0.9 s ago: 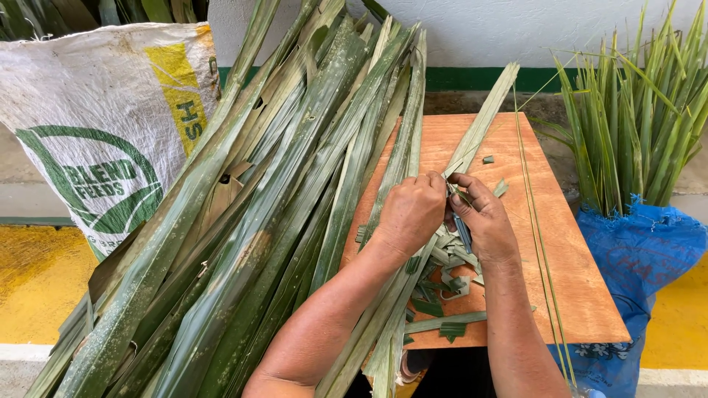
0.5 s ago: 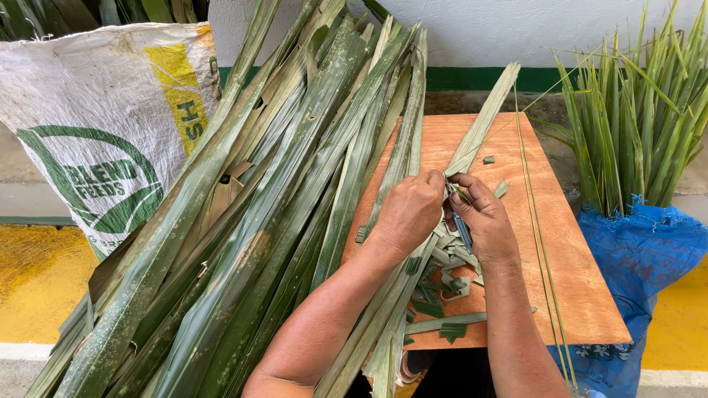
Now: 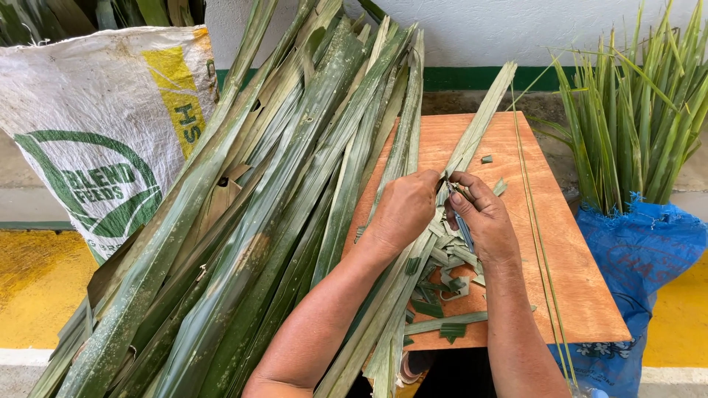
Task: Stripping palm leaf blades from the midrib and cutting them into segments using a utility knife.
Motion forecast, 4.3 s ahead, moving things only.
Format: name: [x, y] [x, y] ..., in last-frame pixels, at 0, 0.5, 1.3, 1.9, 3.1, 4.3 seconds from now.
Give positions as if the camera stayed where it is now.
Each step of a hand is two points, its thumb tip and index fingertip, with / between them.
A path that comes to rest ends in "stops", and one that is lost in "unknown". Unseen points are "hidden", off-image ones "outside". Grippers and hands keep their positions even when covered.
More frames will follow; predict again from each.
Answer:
blue utility knife: [461, 224] [465, 198] [475, 224] [469, 199] [482, 214] [465, 228]
left hand: [431, 184]/[432, 188] [439, 187]/[437, 185] [440, 193]/[433, 194] [440, 195]/[443, 189] [448, 218]/[440, 215] [442, 188]/[433, 175]
right hand: [451, 194]/[448, 177] [447, 197]/[454, 174] [467, 194]/[461, 175] [451, 200]/[456, 175] [474, 189]/[482, 167] [462, 201]/[449, 180]

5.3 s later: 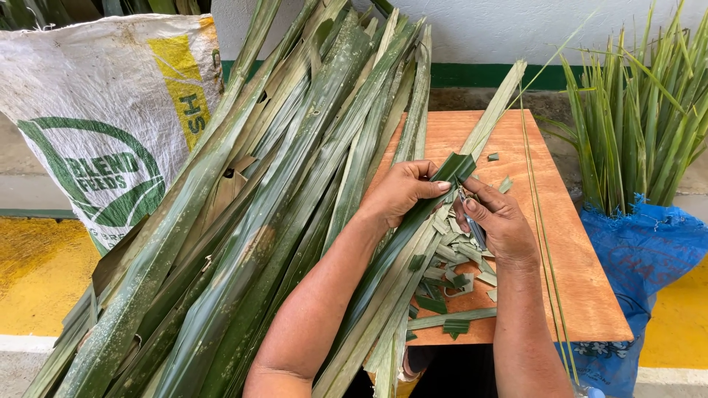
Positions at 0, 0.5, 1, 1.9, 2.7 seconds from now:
blue utility knife: [473, 226] [473, 199] [489, 204] [465, 225] [468, 215]
long dark green palm leaf: [404, 234] [404, 240] [402, 248] [400, 255] [400, 257]
right hand: [466, 201]/[457, 173] [455, 200]/[461, 174] [483, 185]/[487, 160] [457, 193]/[453, 177] [459, 192]/[459, 171]

